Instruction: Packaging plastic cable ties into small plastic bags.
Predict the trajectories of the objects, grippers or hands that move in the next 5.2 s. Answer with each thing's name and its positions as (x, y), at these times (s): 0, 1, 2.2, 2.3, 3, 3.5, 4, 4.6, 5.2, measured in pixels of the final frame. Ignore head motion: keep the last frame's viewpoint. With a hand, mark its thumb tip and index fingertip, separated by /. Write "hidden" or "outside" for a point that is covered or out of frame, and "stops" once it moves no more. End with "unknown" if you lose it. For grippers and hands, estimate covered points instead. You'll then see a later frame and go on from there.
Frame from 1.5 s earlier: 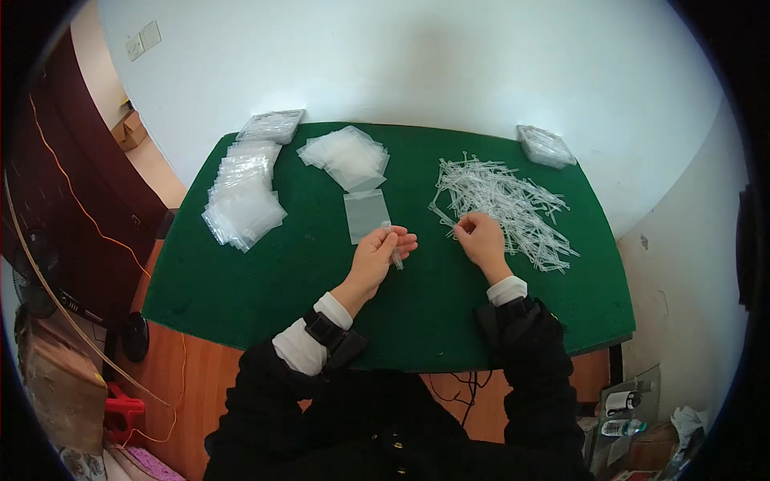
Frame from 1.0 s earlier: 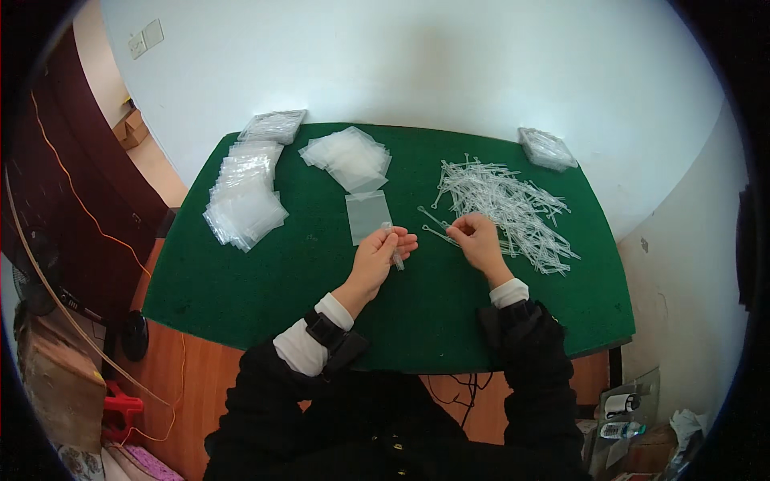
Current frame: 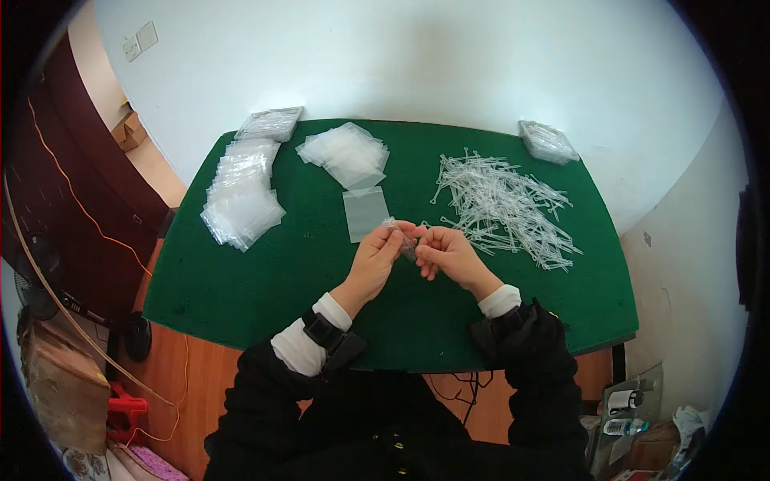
bundle of clear cable ties: (401, 238) (388, 240) (393, 247) (394, 247) (395, 234) (403, 244) (410, 248) (414, 245) (418, 248)
clear plastic cable tie: hidden (439, 231) (437, 214) (435, 212) (411, 236) hidden hidden hidden hidden
left hand: (396, 229)/(414, 230) (383, 225)/(394, 228) (397, 235)/(407, 243) (396, 233)/(407, 241) (397, 235)/(414, 232) (408, 244)/(424, 242) (413, 250)/(424, 259) (415, 251)/(419, 252) (417, 257)/(419, 255)
right hand: (418, 249)/(420, 250) (451, 233)/(453, 222) (444, 222)/(444, 218) (442, 223)/(440, 218) (420, 243)/(420, 251) (415, 254)/(403, 251) (414, 260)/(415, 266) (423, 244)/(422, 239) (416, 253)/(416, 250)

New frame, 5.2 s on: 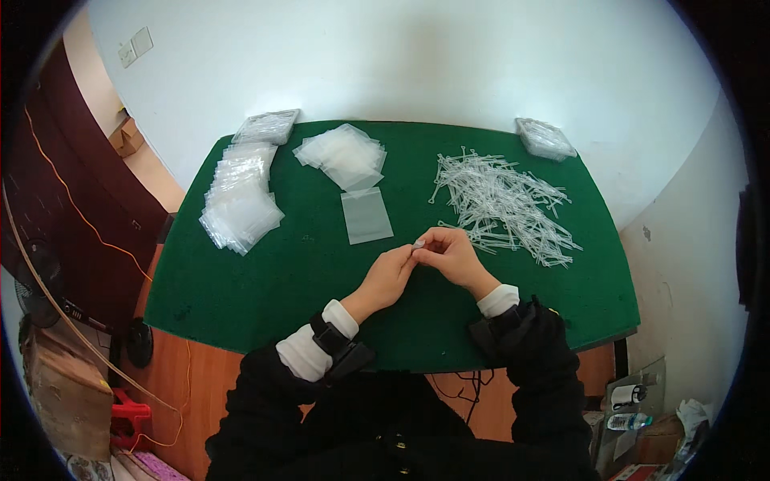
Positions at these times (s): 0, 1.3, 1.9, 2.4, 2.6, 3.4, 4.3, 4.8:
clear plastic cable tie: hidden hidden hidden hidden hidden (453, 238) (443, 237) (434, 250)
left hand: (417, 257)/(419, 255) (417, 247)/(436, 257) (417, 247)/(436, 257) (423, 259)/(433, 266) (425, 266)/(429, 270) (414, 250)/(424, 254) (410, 245)/(421, 249) (407, 245)/(417, 248)
right hand: (416, 253)/(416, 250) (424, 243)/(427, 248) (425, 244)/(424, 248) (422, 251)/(423, 254) (435, 243)/(433, 242) (457, 233)/(458, 233) (443, 234)/(447, 229) (429, 240)/(424, 222)

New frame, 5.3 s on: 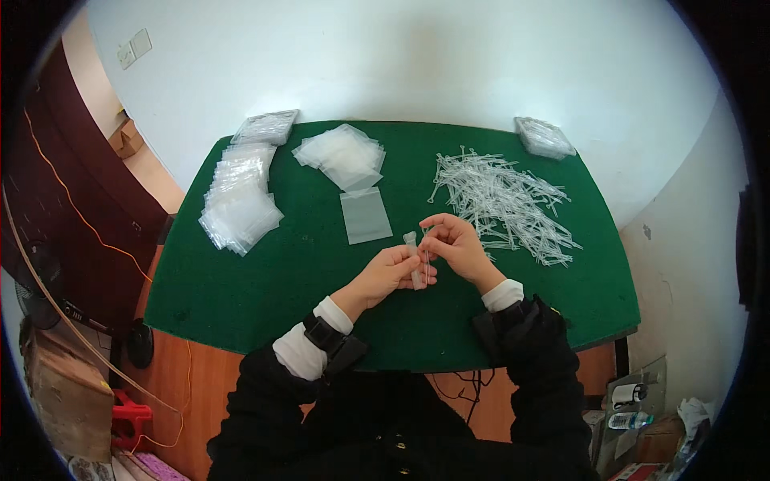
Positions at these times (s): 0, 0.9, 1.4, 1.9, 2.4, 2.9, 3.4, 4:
clear plastic cable tie: hidden hidden hidden hidden (462, 246) (459, 244) (458, 231) (437, 232)
right hand: (426, 242)/(421, 226) (424, 247)/(421, 234) (426, 252)/(425, 246) (423, 256)/(425, 253) (469, 231)/(466, 222) (465, 244)/(461, 241) (462, 230)/(458, 228) (447, 227)/(450, 226)

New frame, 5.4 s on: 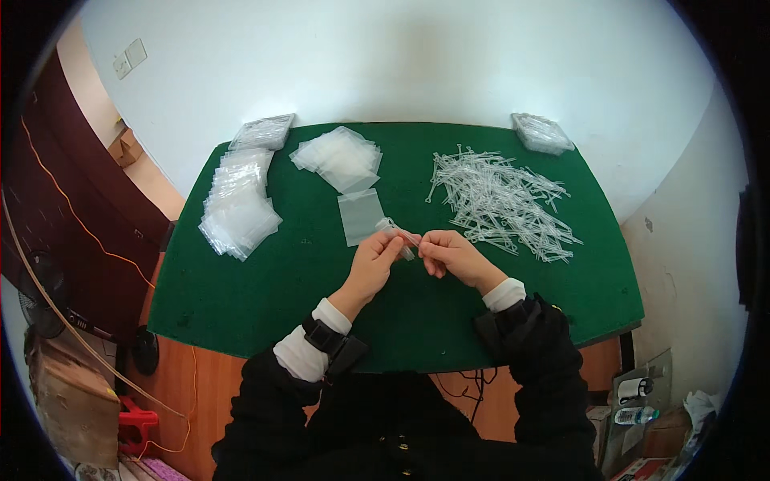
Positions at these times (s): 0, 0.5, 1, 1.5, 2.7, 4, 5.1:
bundle of clear cable ties: (397, 240) (401, 242) (400, 242) (400, 244) (391, 230) (345, 211) (372, 231)
small clear zip bag: (362, 216) (362, 216) (362, 216) (362, 216) (362, 216) (424, 245) (408, 240)
left hand: (401, 239)/(414, 239) (405, 242)/(419, 241) (409, 247)/(420, 244) (406, 246)/(414, 245) (395, 235)/(401, 234) (348, 205)/(356, 202) (375, 224)/(386, 220)
right hand: (421, 246)/(423, 257) (420, 248)/(426, 265) (417, 251)/(424, 269) (424, 242)/(423, 246) (420, 245)/(424, 242) (424, 271)/(399, 232) (401, 256)/(399, 209)

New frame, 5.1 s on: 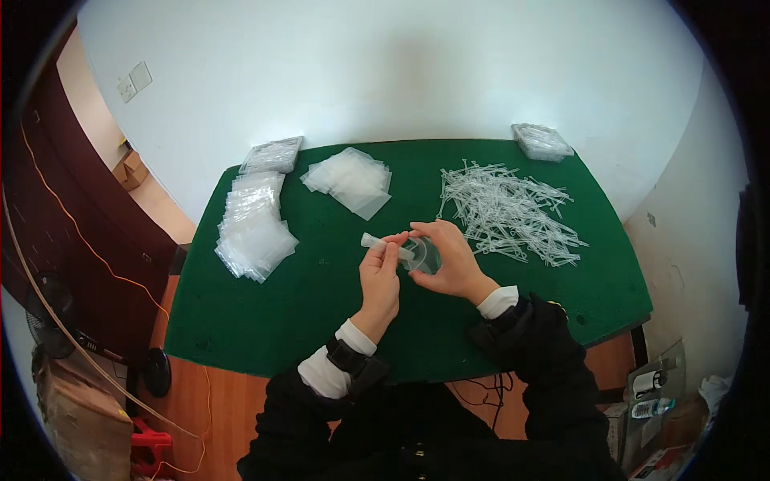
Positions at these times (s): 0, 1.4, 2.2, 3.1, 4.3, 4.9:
bundle of clear cable ties: (387, 248) (431, 286) (422, 292) (420, 289) (426, 284) (430, 288)
small clear zip bag: (425, 255) (429, 318) (423, 303) (422, 284) stops
left hand: (390, 242)/(400, 237) (426, 279)/(427, 277) (426, 281)/(421, 276) (418, 261)/(413, 258) (416, 261)/(414, 260) (424, 259)/(418, 272)
right hand: (417, 270)/(414, 226) (419, 259)/(437, 263) (421, 254)/(435, 262) (437, 233)/(431, 251) (422, 248)/(429, 256) (423, 252)/(429, 257)

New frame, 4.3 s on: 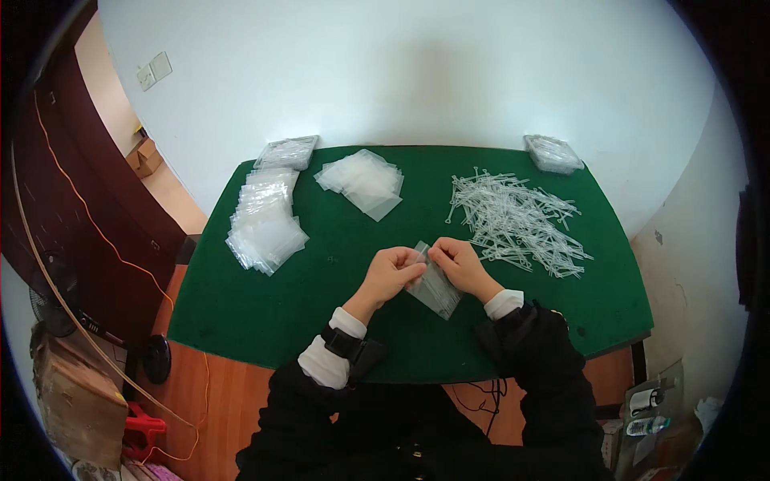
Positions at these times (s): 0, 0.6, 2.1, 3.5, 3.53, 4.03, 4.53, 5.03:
bundle of clear cable ties: (433, 286) (437, 291) (442, 262) (428, 275) (427, 272) (428, 264) stops
small clear zip bag: (433, 281) (435, 286) (440, 260) (430, 269) (429, 268) (429, 258) (425, 261) (425, 253)
left hand: (424, 263)/(423, 263) (432, 262)/(425, 274) (423, 252)/(425, 260) (413, 251)/(412, 247) (412, 250)/(410, 246) (410, 248)/(407, 255) stops
right hand: (431, 251)/(438, 259) (432, 255)/(438, 261) (452, 233)/(452, 240) (435, 251)/(438, 255) (433, 255)/(436, 259) (441, 243)/(445, 247) (444, 237)/(448, 242) (444, 231)/(443, 247)

